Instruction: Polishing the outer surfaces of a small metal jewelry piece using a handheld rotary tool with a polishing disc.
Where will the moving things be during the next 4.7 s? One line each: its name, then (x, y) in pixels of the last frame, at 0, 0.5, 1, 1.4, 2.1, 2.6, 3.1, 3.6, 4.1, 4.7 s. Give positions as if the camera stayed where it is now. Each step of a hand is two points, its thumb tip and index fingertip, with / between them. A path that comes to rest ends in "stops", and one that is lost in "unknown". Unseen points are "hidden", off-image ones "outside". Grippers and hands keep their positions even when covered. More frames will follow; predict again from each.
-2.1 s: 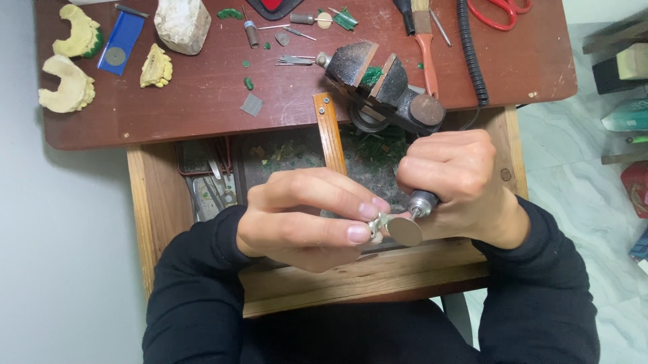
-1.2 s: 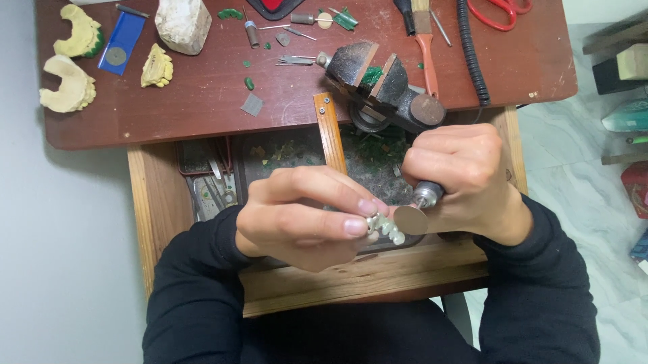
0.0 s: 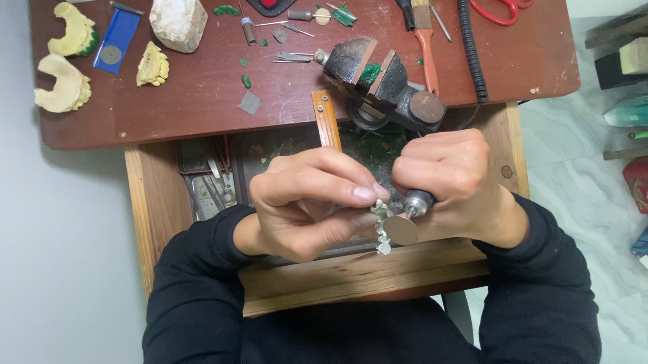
silver dental grill: (382, 226) (382, 226) (382, 223) (372, 203) (375, 171) (344, 155) (357, 165) (355, 168) (356, 174) (357, 183)
rotary tool with polishing disc: (418, 202) (424, 196) (425, 201) (462, 208) (487, 213) (444, 161) (403, 168) (392, 169) (382, 173) (386, 177)
left hand: (375, 221)/(367, 195) (375, 221)/(366, 195) (373, 205)/(377, 184) (366, 193)/(362, 165) (328, 144)/(367, 144) (338, 184)/(317, 168) (353, 194)/(322, 178) (355, 202)/(335, 203) (349, 197)/(343, 208) (348, 203)/(344, 217)
right hand: (368, 206)/(428, 195) (393, 183)/(431, 191) (376, 197)/(428, 196) (376, 196)/(409, 179) (391, 180)/(406, 162) (396, 182)/(428, 152) (370, 197)/(373, 155) (340, 189)/(376, 172) (337, 186)/(374, 175) (344, 200)/(373, 185)

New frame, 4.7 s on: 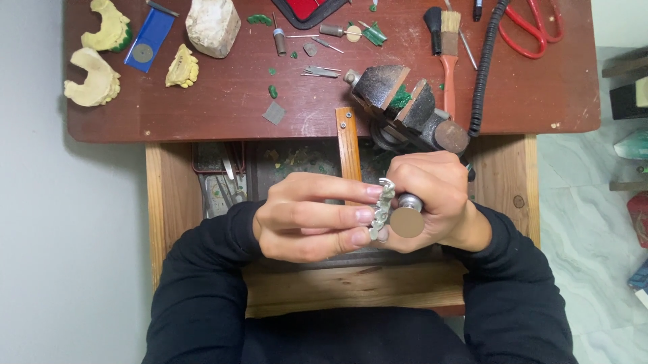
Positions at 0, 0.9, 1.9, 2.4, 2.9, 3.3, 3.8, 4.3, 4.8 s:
silver dental grill: (382, 209) (381, 216) (382, 220) (382, 219) (383, 223) (383, 226) (384, 226) (383, 228) (385, 232)
rotary tool with polishing disc: (409, 204) (404, 208) (409, 210) (406, 212) (406, 212) (407, 213) stops
left hand: (371, 228)/(366, 243) (372, 234)/(363, 250) (368, 239)/(365, 253) (375, 239)/(373, 258) (377, 237)/(378, 260) (377, 238)/(377, 263) (378, 238)/(381, 264) (375, 241)/(380, 266) (378, 242)/(380, 269)
right hand: (366, 224)/(393, 209) (358, 221)/(387, 211) (367, 234)/(394, 217) (361, 229)/(396, 220) (363, 246)/(393, 220) (364, 253)/(396, 222) (363, 251)/(393, 221) stops

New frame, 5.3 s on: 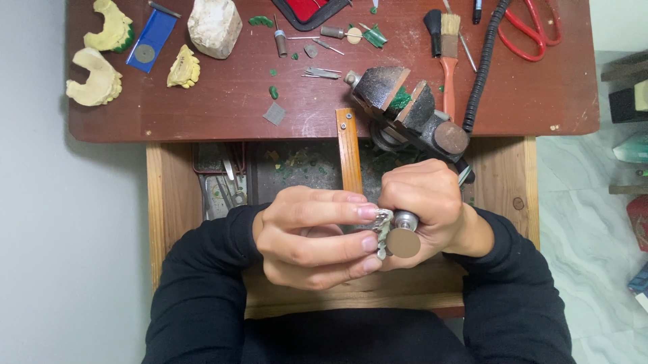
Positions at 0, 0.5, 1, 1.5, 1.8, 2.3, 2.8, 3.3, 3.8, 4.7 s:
silver dental grill: (384, 233) (384, 233) (383, 233) (383, 231) (386, 232) (384, 229) (384, 231) (384, 234) (390, 236) (389, 246)
left hand: (378, 245)/(378, 269) (380, 243)/(379, 269) (377, 251)/(377, 272) (372, 255)/(373, 269) (372, 257)/(375, 271) (368, 246)/(370, 259) (371, 245)/(369, 261) (369, 251)/(367, 265) (368, 265)/(370, 272) (369, 267)/(369, 278)
right hand: (363, 254)/(389, 224) (360, 241)/(391, 223) (368, 250)/(398, 221) (364, 244)/(400, 227) (362, 218)/(394, 227) (363, 249)/(400, 218) (363, 249)/(398, 218) (363, 243)/(406, 214) (370, 254)/(400, 212) (376, 259)/(399, 214)

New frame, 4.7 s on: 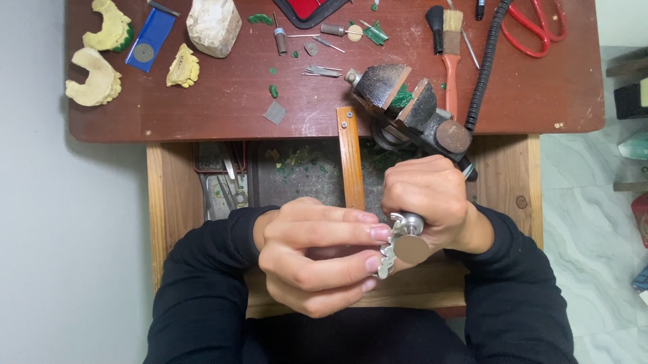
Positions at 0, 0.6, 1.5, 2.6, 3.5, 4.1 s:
silver dental grill: (389, 249) (389, 244) (391, 243) (391, 244) (385, 235) (395, 233)
rotary tool with polishing disc: (411, 223) (420, 225) (413, 225) (412, 227) (429, 219) (486, 244)
left hand: (368, 270)/(369, 280) (365, 266)/(369, 281) (387, 248)/(378, 273) (392, 248)/(379, 275) (369, 262)/(374, 272) (349, 239)/(354, 243)
right hand: (376, 261)/(399, 216) (388, 228)/(405, 216) (376, 257)/(401, 217) (381, 265)/(402, 219) (381, 273)/(415, 217) (407, 235)/(409, 200)

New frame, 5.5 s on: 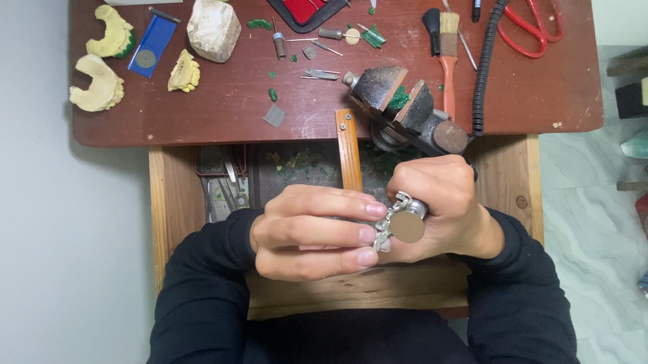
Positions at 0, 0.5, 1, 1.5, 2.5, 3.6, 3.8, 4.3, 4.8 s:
silver dental grill: (386, 222) (386, 224) (386, 230) (383, 229) (408, 238) (387, 207) (386, 212) (383, 217) (386, 224)
rotary tool with polishing disc: (413, 209) (413, 213) (413, 217) (426, 215) (487, 219) (418, 199) (420, 198) (417, 196) (415, 202)
left hand: (372, 244)/(372, 250) (365, 252)/(372, 258) (367, 256)/(371, 264) (373, 259)/(364, 264) (403, 265)/(400, 225) (391, 236)/(376, 180) (392, 245)/(375, 184) (391, 251)/(369, 189) (394, 263)/(376, 196)
right hand: (366, 228)/(403, 208) (371, 221)/(401, 212) (367, 227)/(402, 216) (370, 262)/(413, 214) (412, 218)/(408, 199) (365, 265)/(409, 198) (367, 268)/(413, 198) (363, 224)/(413, 200) (359, 235)/(412, 205)

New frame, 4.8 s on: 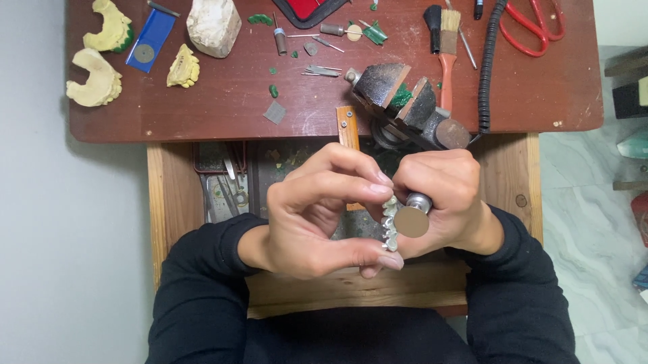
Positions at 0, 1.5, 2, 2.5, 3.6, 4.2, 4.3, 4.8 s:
silver dental grill: (390, 223) (389, 229) (390, 232) (391, 233) (392, 241) (393, 230) (395, 231) (413, 214)
rotary tool with polishing disc: (418, 201) (420, 211) (419, 213) (435, 216) (420, 219) (505, 241) (509, 245) (526, 248)
left hand: (397, 262)/(381, 194) (397, 259)/(379, 212) (396, 259)/(379, 217) (394, 262)/(378, 217) (392, 279)/(386, 218) (372, 252)/(367, 219) (371, 246)/(371, 226) (332, 186)/(361, 166)
right hand: (361, 234)/(415, 204) (367, 233)/(421, 210) (371, 246)/(418, 212) (384, 274)/(432, 211) (374, 261)/(425, 215) (418, 224)/(427, 183) (417, 232)/(429, 189) (419, 225)/(433, 200)

